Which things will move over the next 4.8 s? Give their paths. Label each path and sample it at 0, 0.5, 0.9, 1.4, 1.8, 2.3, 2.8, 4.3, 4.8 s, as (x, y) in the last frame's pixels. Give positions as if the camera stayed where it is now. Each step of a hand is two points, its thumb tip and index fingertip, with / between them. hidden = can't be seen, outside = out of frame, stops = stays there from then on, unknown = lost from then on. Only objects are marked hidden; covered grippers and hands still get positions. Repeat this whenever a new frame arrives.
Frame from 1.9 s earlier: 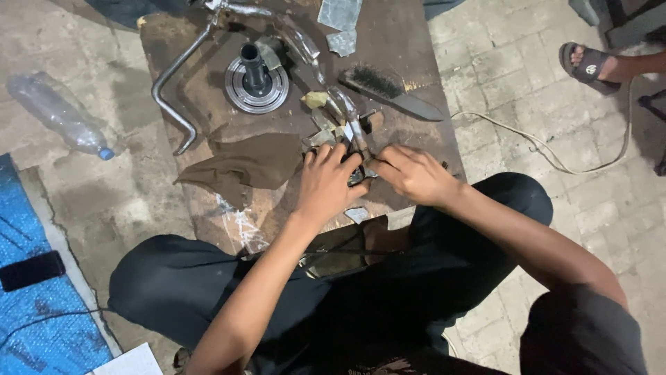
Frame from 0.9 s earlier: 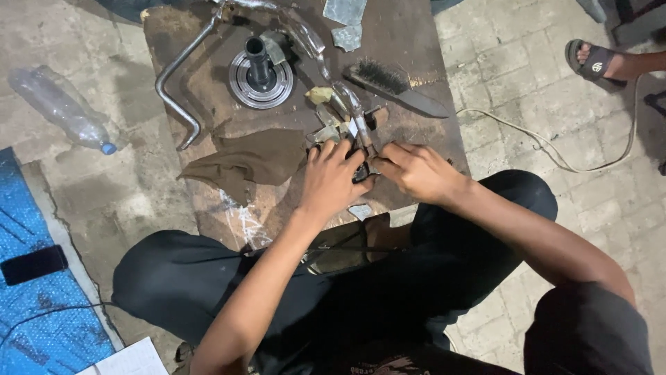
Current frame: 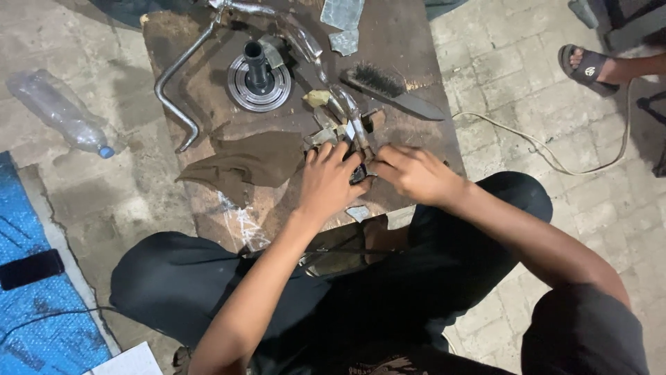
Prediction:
right hand: (377, 170)/(383, 173) (384, 171)/(388, 171) (377, 167)/(383, 171) (378, 166)/(382, 165) (387, 170)/(391, 165) (390, 169)/(390, 167) (388, 170)/(386, 166) (379, 165)/(383, 165) (387, 161)/(386, 160)

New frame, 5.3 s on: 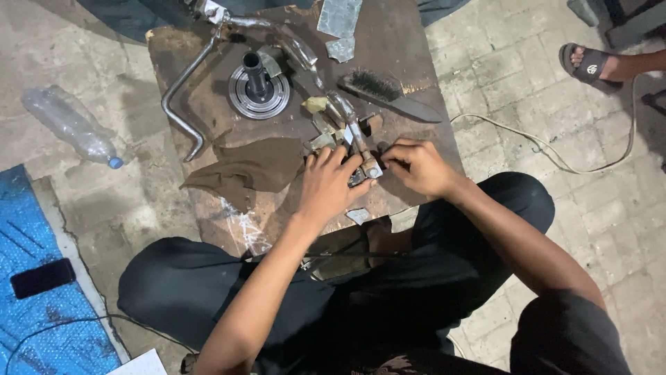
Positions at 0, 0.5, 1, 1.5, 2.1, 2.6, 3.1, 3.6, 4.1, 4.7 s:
small flat metal blade: (383, 159) (383, 153) (383, 146) (383, 139) (392, 158) (390, 165) (377, 164) (384, 169) (381, 175) (371, 168)
right hand: (389, 164)/(385, 163) (374, 133)/(375, 127) (369, 138)/(368, 137) (393, 148)/(394, 138) (380, 166)/(377, 171) (383, 171)/(377, 164) (379, 169)/(384, 177) (376, 170)/(378, 174) (374, 167)/(376, 172) (375, 173)/(377, 178)

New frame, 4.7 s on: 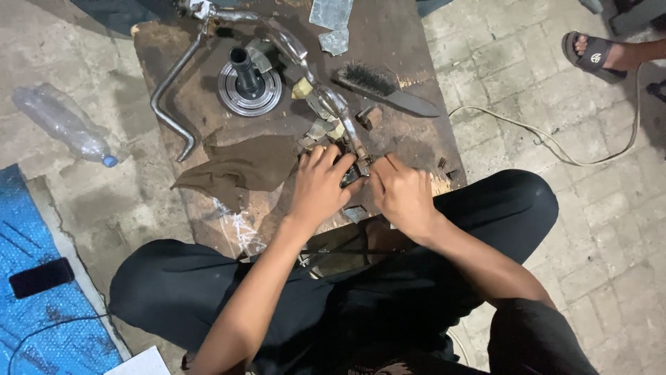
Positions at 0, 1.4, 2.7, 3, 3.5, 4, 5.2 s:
small flat metal blade: (370, 167) (379, 167) (381, 171) (382, 172) (381, 168) (380, 169) (389, 167)
right hand: (375, 172)/(376, 177) (376, 170)/(379, 171) (375, 165)/(376, 172) (373, 168)/(378, 173) (372, 165)/(380, 171) (372, 164)/(378, 172) (383, 175)/(385, 159)

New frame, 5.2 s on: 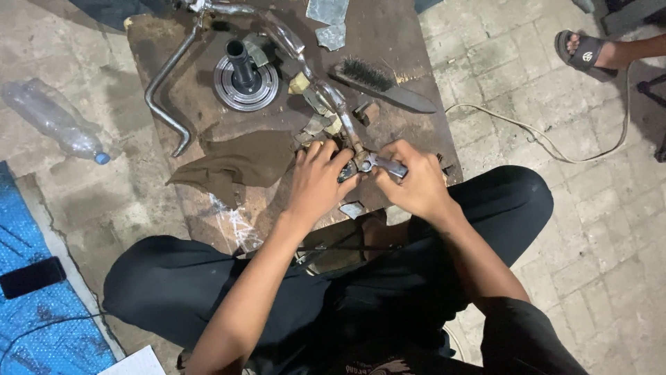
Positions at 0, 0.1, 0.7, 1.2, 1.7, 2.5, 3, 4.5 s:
right hand: (380, 173)/(382, 157) (383, 171)/(384, 159) (376, 177)/(374, 166) (375, 174)/(373, 162) (375, 178)/(373, 164) (376, 173)/(374, 159) (376, 164)/(373, 165) (378, 161)/(372, 165)

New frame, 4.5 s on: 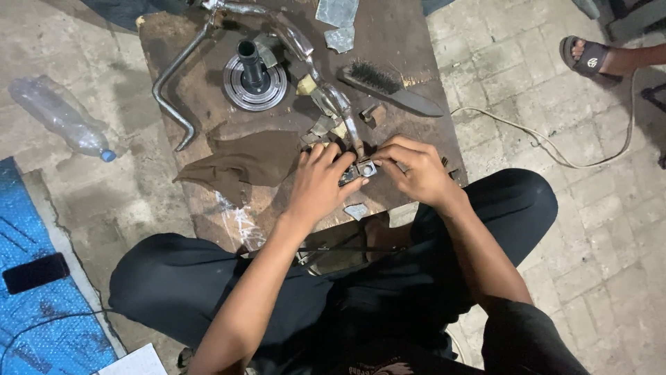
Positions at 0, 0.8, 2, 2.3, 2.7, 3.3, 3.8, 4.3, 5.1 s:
right hand: (381, 160)/(375, 164) (380, 165)/(374, 169) (385, 164)/(381, 165) (384, 162)/(379, 161) (384, 161)/(378, 161) (390, 167)/(388, 166) (389, 154)/(384, 154) (381, 146)/(379, 155) (382, 144)/(381, 157)

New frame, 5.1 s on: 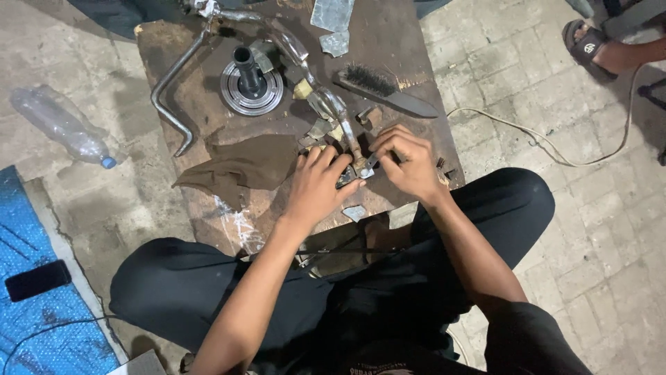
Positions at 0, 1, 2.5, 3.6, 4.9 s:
bent chrome pedal lever: (310, 74) (310, 74) (313, 74) (317, 77) (319, 85)
left hand: (360, 183)/(349, 163) (359, 182)/(348, 159) (352, 183)/(345, 152) (366, 198)/(356, 147) (366, 197)/(355, 162)
right hand: (381, 147)/(379, 159) (378, 156)/(378, 152) (374, 164)/(375, 150) (374, 151)/(370, 151) (373, 155)/(372, 156)

